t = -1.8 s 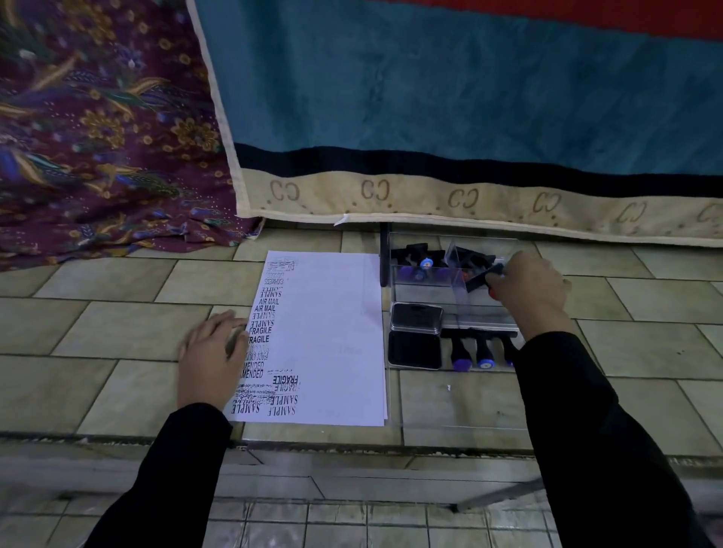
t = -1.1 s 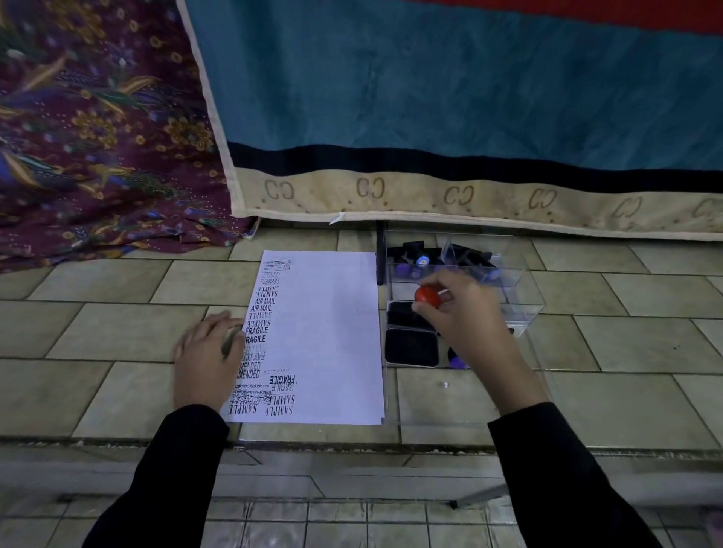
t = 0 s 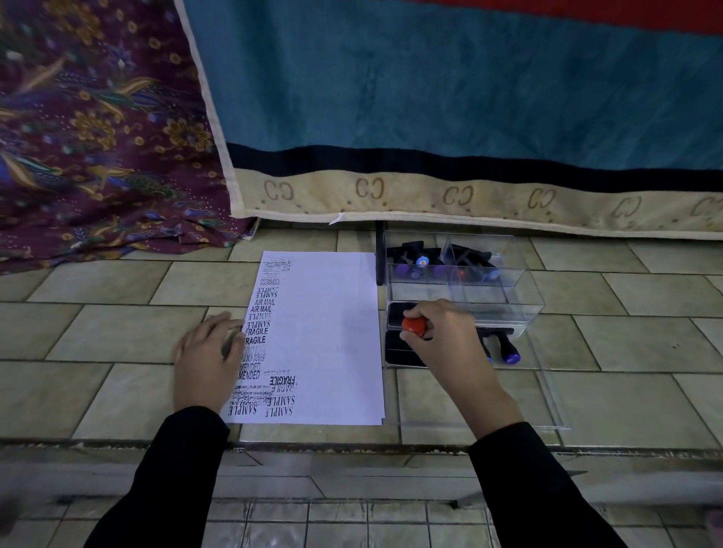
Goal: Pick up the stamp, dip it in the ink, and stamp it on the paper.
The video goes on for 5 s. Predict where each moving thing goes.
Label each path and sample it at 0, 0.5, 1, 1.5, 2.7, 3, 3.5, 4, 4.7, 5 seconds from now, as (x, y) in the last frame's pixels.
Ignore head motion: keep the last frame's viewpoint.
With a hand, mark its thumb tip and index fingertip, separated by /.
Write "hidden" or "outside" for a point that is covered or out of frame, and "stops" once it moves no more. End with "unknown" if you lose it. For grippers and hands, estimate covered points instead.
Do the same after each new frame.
black stamp with red cap: (415, 331) (351, 327) (281, 344) (281, 351) (425, 331) (421, 329) (421, 327) (413, 326) (283, 335) (280, 336)
right hand: (403, 330)/(406, 310) (352, 325)/(349, 305) (275, 340)/(275, 321) (276, 348)/(274, 329) (419, 331)/(419, 314) (414, 330)/(412, 311) (414, 330)/(414, 313) (403, 329)/(404, 309) (275, 331)/(274, 310) (273, 331)/(271, 312)

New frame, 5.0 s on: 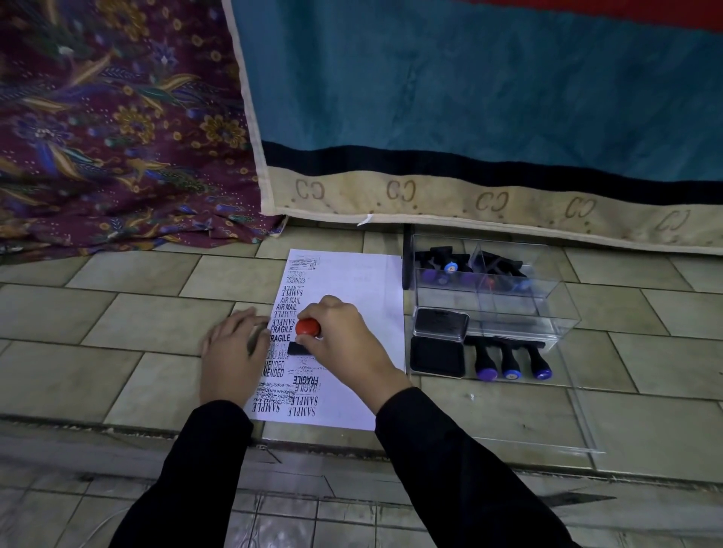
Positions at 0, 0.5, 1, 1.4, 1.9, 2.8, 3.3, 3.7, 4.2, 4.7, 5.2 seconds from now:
black stamp with red cap: (306, 336) (309, 336) (308, 340) (418, 307) (536, 354) hidden hidden hidden (534, 363) stops
black stamp with blue cap: (447, 260) (447, 260) (447, 260) (447, 260) (447, 260) (448, 260) (440, 253) (455, 250) (451, 332) (442, 336) (338, 322)
right hand: (300, 331)/(298, 311) (303, 332)/(302, 313) (302, 338)/(302, 321) (414, 319)/(418, 294) (533, 375)/(532, 355) (457, 249)/(464, 247) (442, 259)/(454, 259) (455, 250)/(465, 235) (445, 338)/(443, 323) (435, 341)/(434, 330) (337, 318)/(333, 307)

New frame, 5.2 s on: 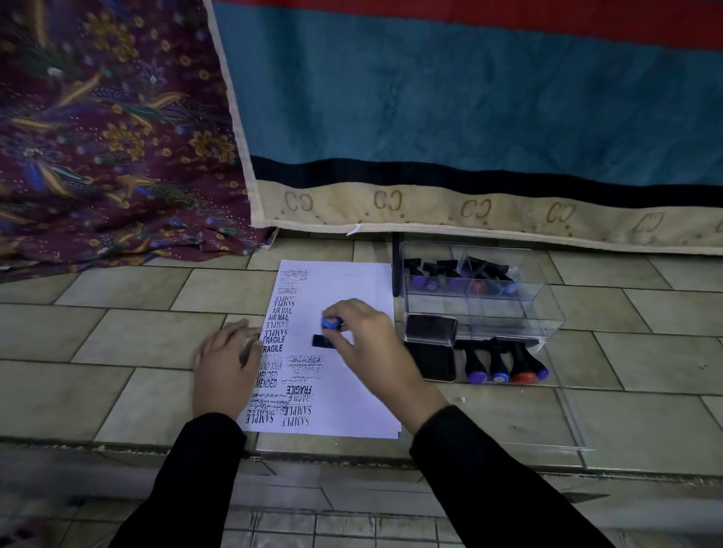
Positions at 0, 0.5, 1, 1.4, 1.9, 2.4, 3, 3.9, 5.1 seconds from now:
black stamp with blue cap: (329, 330) (295, 336) (291, 339) (327, 308) (441, 348) (431, 348) (431, 346) (297, 318) (294, 329)
right hand: (328, 326)/(324, 316) (296, 330)/(293, 320) (297, 331)/(296, 328) (332, 304)/(329, 288) (437, 355)/(433, 331) (427, 354)/(424, 335) (428, 352)/(425, 335) (295, 310)/(292, 300) (299, 324)/(294, 318)

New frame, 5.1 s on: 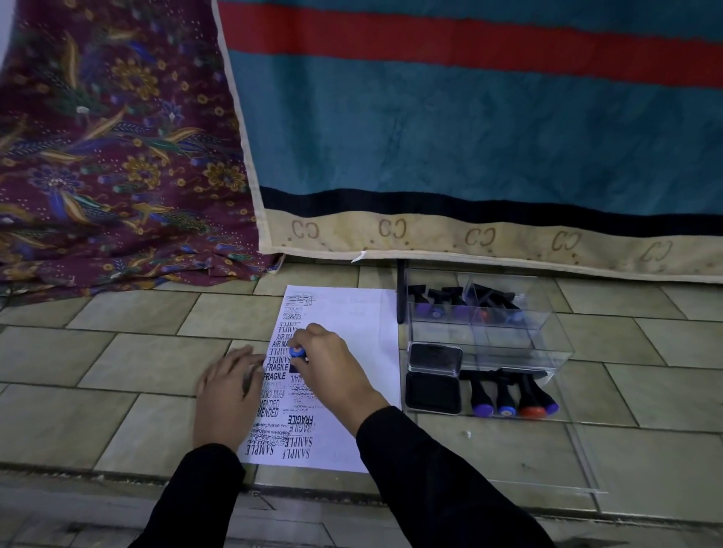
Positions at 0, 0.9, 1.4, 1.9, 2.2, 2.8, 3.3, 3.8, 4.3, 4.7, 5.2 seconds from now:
black stamp with blue cap: (297, 357) (541, 371) (552, 394) (545, 401) (547, 399) hidden hidden hidden (544, 401) stops
black stamp with purple cap: (420, 299) (420, 299) (420, 299) (420, 299) (420, 299) (420, 299) (420, 294) (431, 282) (445, 368) (440, 376) (436, 374)
right hand: (303, 352)/(297, 346) (543, 392)/(546, 369) (558, 425)/(557, 396) (553, 427)/(543, 408) (546, 419)/(541, 397) (420, 292)/(432, 305) (421, 299)/(429, 303) (434, 279)/(447, 263) (437, 376)/(431, 355) (431, 379)/(428, 358) (429, 376)/(425, 355)

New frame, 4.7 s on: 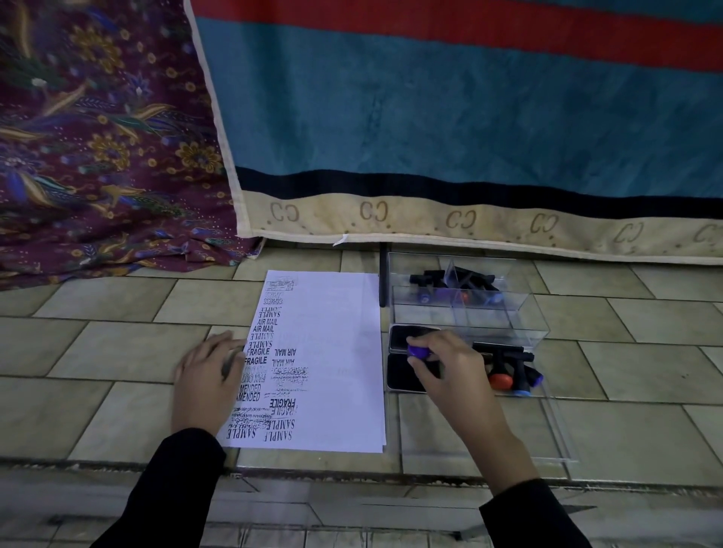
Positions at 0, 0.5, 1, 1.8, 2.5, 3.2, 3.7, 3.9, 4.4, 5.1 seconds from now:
black stamp with purple cap: (419, 356) (415, 355) (321, 328) (277, 333) (290, 321) (426, 359) (416, 359) (415, 356) (416, 359) (284, 319)
right hand: (411, 359)/(408, 339) (409, 356)/(405, 337) (325, 328)/(319, 311) (277, 328)/(270, 317) (290, 319)/(285, 305) (416, 361)/(416, 343) (406, 360)/(408, 345) (407, 358)/(409, 347) (407, 363)/(409, 349) (282, 316)/(280, 302)

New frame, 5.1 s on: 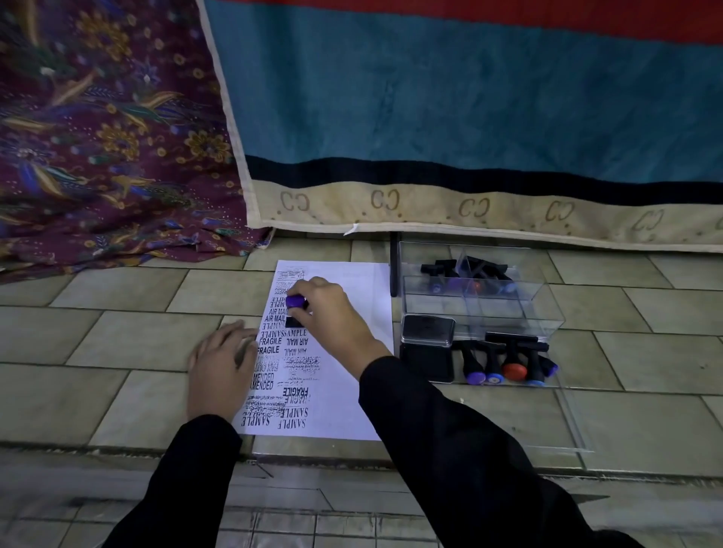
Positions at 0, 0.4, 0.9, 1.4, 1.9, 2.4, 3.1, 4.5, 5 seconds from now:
black stamp with purple cap: (296, 308) (293, 311) (292, 312) (294, 312) (454, 341) (491, 388) (488, 394) (488, 394) hidden
black stamp with labelled purple cap: (435, 278) (435, 278) (435, 278) (435, 278) (435, 278) (435, 278) (435, 278) (430, 251) (433, 330)
right hand: (294, 305)/(292, 292) (290, 307)/(289, 295) (294, 309)/(292, 304) (297, 309)/(293, 300) (440, 342)/(437, 314) (487, 413)/(491, 397) (458, 310)/(460, 296) (431, 250)/(437, 234) (424, 335)/(427, 317)

